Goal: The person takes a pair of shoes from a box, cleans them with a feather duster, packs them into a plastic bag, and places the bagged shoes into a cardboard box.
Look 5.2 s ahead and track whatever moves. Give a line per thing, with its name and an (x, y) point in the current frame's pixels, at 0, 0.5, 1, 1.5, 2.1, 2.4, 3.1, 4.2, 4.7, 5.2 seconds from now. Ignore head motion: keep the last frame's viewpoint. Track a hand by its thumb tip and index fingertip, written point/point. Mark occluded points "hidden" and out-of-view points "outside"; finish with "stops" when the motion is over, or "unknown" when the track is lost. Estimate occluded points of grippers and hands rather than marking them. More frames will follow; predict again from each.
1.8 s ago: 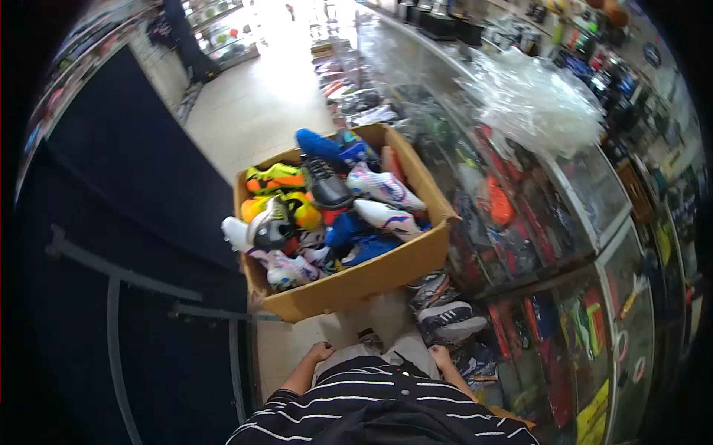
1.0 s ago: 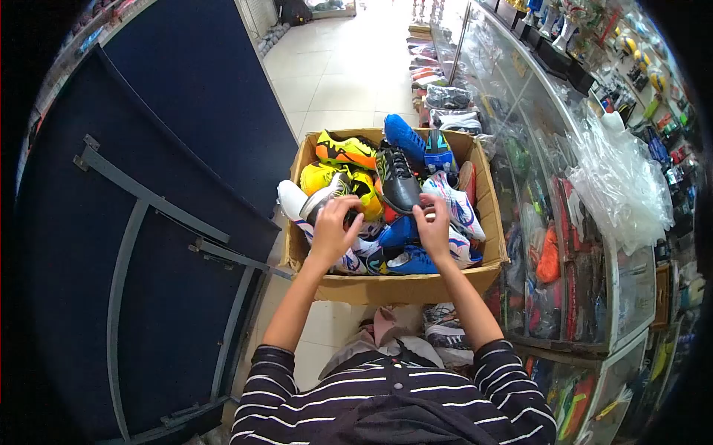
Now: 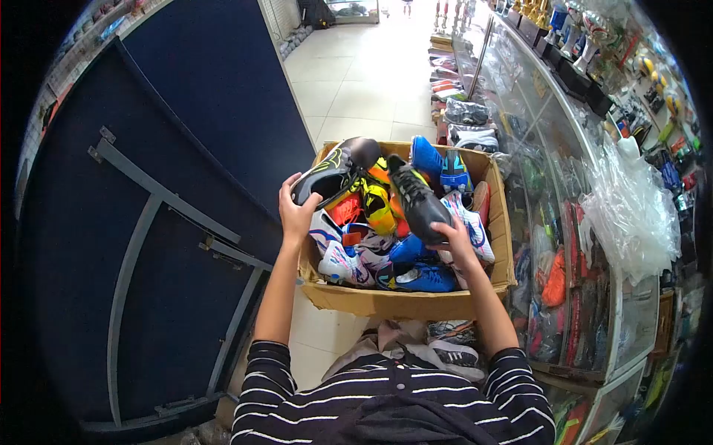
black and gray shoe with neon yellow accents: (334, 172) (365, 188) (368, 196) (366, 199) (488, 255) (566, 316) (637, 361) (652, 369) stops
black and gray shoe with neon yellow accents: (420, 201) (399, 218) (405, 215) (403, 222) (528, 309) (581, 369) (626, 408) (633, 405) (633, 406) (630, 422)
left hand: (316, 196)/(299, 176) (332, 206)/(332, 197) (349, 217)/(341, 211) (345, 230)/(340, 214) (449, 323)/(460, 274) (525, 375)/(543, 327) (629, 360)/(630, 341) (620, 397)/(633, 385) (619, 400)/(632, 387) (608, 416)/(624, 405)
right hand: (434, 223)/(434, 213) (453, 172)/(448, 170) (371, 240)/(424, 222) (399, 247)/(418, 213) (494, 336)/(538, 301) (545, 379)/(586, 363) (613, 405)/(623, 408) (603, 429)/(610, 432) unknown

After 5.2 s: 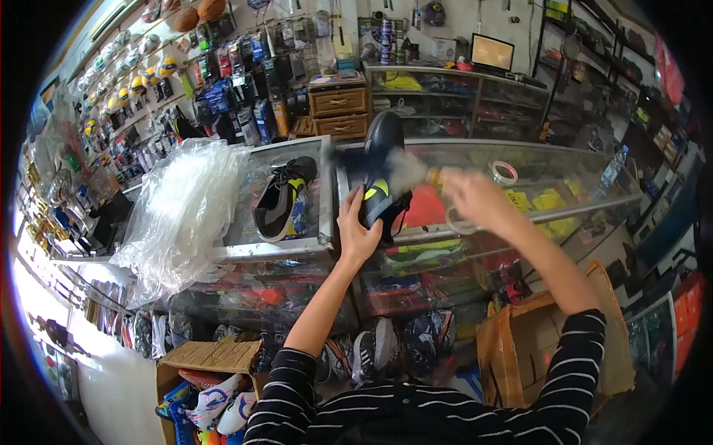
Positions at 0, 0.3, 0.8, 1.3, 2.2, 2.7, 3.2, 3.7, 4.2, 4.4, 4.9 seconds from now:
black and gray shoe with neon yellow accents: (382, 178) (398, 187) (416, 194) (427, 204) (423, 191) (407, 208) (399, 197) (369, 172) (376, 186) (376, 199) (390, 188)
dark feather duster with yellow handle: (396, 170) (430, 142) (468, 145) (469, 152) (426, 194) (439, 156) (416, 134) (414, 135) (365, 210) (407, 179) (422, 173)
left hand: (376, 221)/(364, 194) (379, 222)/(372, 188) (388, 226)/(391, 193) (401, 230)/(409, 197) (394, 222)/(407, 214) (385, 239)/(392, 208) (371, 202)/(360, 190) (327, 152)/(326, 159) (356, 218)/(333, 192) (368, 228)/(338, 198) (375, 217)/(353, 196)
right hand: (446, 189)/(442, 173) (468, 190)/(469, 173) (498, 199)/(498, 182) (502, 206)/(504, 191) (479, 243)/(481, 223) (475, 208)/(480, 195) (424, 232)/(430, 193) (441, 192)/(449, 181) (426, 238)/(426, 227) (435, 222)/(436, 216) (457, 221)/(459, 210)

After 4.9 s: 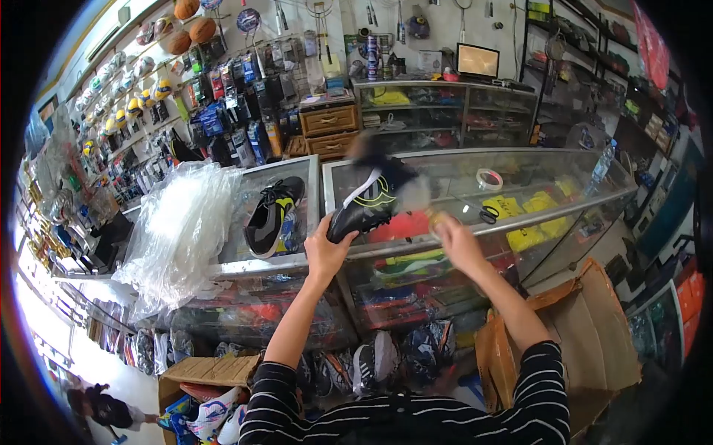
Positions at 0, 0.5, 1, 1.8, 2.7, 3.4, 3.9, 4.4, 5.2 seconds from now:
black and gray shoe with neon yellow accents: (273, 216) (273, 216) (273, 216) (273, 216) (273, 216) (273, 216) (273, 216) (273, 216) (289, 207)
black and gray shoe with neon yellow accents: (369, 202) (405, 195) (401, 200) (396, 199) (345, 202) (350, 219) (366, 175) (361, 184) (361, 184)
dark feather duster with yellow handle: (401, 186) (461, 167) (443, 174) (449, 155) (341, 193) (361, 154) (388, 128) (381, 132) (284, 239)
left hand: (356, 231)/(334, 212) (375, 231)/(366, 205) (386, 222)/(369, 211) (356, 225)/(374, 224) (311, 235)/(325, 233) (302, 205)/(311, 205) (295, 196)/(285, 179) (245, 214)/(250, 222) (289, 254)/(270, 227)
right hand: (437, 230)/(439, 220) (486, 219)/(483, 213) (471, 241)/(476, 221) (470, 221)/(474, 206) (401, 239)/(397, 219) (408, 200)/(398, 181) (392, 178)/(395, 168) (379, 175)/(389, 174) (345, 246)/(348, 234)

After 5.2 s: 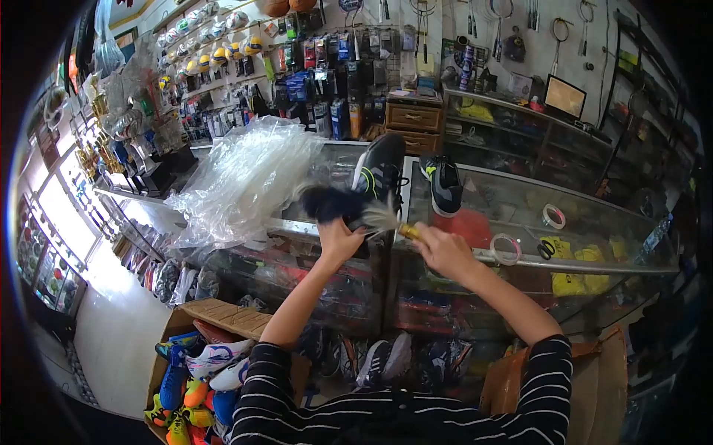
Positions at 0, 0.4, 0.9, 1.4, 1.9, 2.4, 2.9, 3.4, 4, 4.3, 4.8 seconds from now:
black and gray shoe with neon yellow accents: (377, 184) (367, 198) (366, 205) (361, 216) (356, 209) (344, 213) (320, 220) (312, 211) (322, 232) (323, 227) (324, 217)
dark feather duster with yellow handle: (362, 212) (416, 156) (420, 155) (396, 157) (387, 174) (355, 155) (324, 169) (340, 188) (353, 197) (367, 186) (379, 165)
left hand: (358, 229)/(348, 199) (354, 233)/(340, 200) (347, 238)/(344, 208) (337, 229)/(361, 223) (335, 225)/(357, 218) (337, 237)/(325, 221) (266, 182)/(274, 187) (289, 218)/(270, 211) (315, 249)/(296, 227) (315, 251)/(295, 232) (299, 241)/(290, 233)
right hand: (418, 236)/(423, 226) (435, 216)/(439, 202) (441, 206)/(444, 192) (428, 221)/(431, 209) (428, 234)/(428, 220) (370, 236)/(372, 207) (373, 223)/(374, 202) (376, 230)/(378, 223) (393, 234)/(395, 226) (405, 229)/(406, 218) (412, 212)/(405, 214)

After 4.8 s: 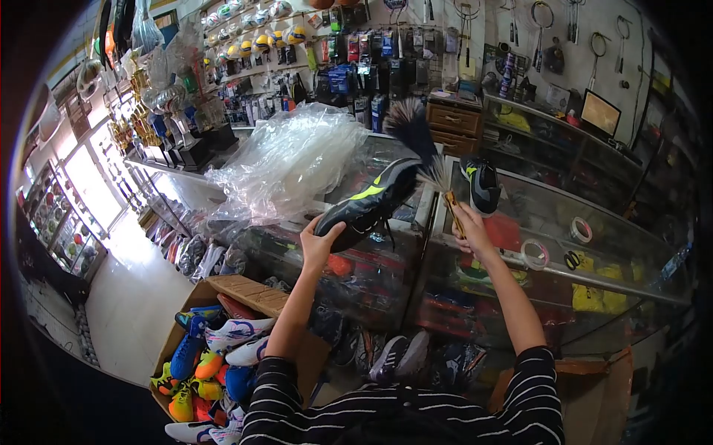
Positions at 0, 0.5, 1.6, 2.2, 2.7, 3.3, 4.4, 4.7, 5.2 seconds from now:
black and gray shoe with neon yellow accents: (371, 202) (383, 196) (358, 198) (378, 211) (443, 173) (451, 185) (516, 192) stops
black and gray shoe with neon yellow accents: (480, 184) (480, 184) (480, 184) (480, 184) (480, 184) (483, 175) (542, 197) stops
dark feather duster with yellow handle: (427, 159) (423, 148) (395, 165) (375, 175) stops
left hand: (343, 223)/(333, 215) (347, 214)/(359, 217) (333, 222)/(346, 223) (328, 218)/(337, 215) (396, 160)/(391, 157) (468, 224)/(464, 191) (530, 223)/(527, 197) (529, 229)/(528, 198) (547, 264)/(550, 247)
right hand: (455, 207)/(447, 208) (447, 213)/(448, 198) (422, 221)/(423, 203) (436, 196)/(432, 152) (474, 192)/(490, 189) (482, 190)/(489, 183) (543, 216)/(550, 204) (542, 219)/(549, 203) (561, 267)/(563, 259)

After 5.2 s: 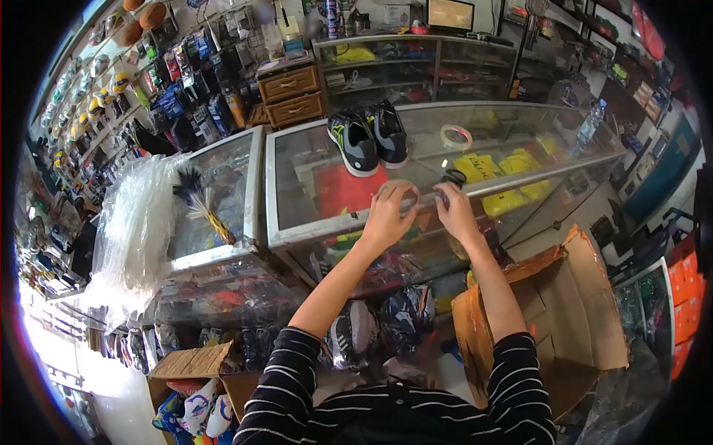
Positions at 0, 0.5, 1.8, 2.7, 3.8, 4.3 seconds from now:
left hand: (415, 206)/(409, 185) (417, 199)/(403, 182) (419, 187)/(409, 170) (413, 186)/(405, 167) (408, 181)/(399, 162) (411, 181)/(401, 161)
right hand: (440, 197)/(438, 188) (438, 200)/(439, 196) (413, 173)/(413, 169) (421, 158)/(425, 147) (460, 178)/(461, 163) (457, 169)/(459, 163)

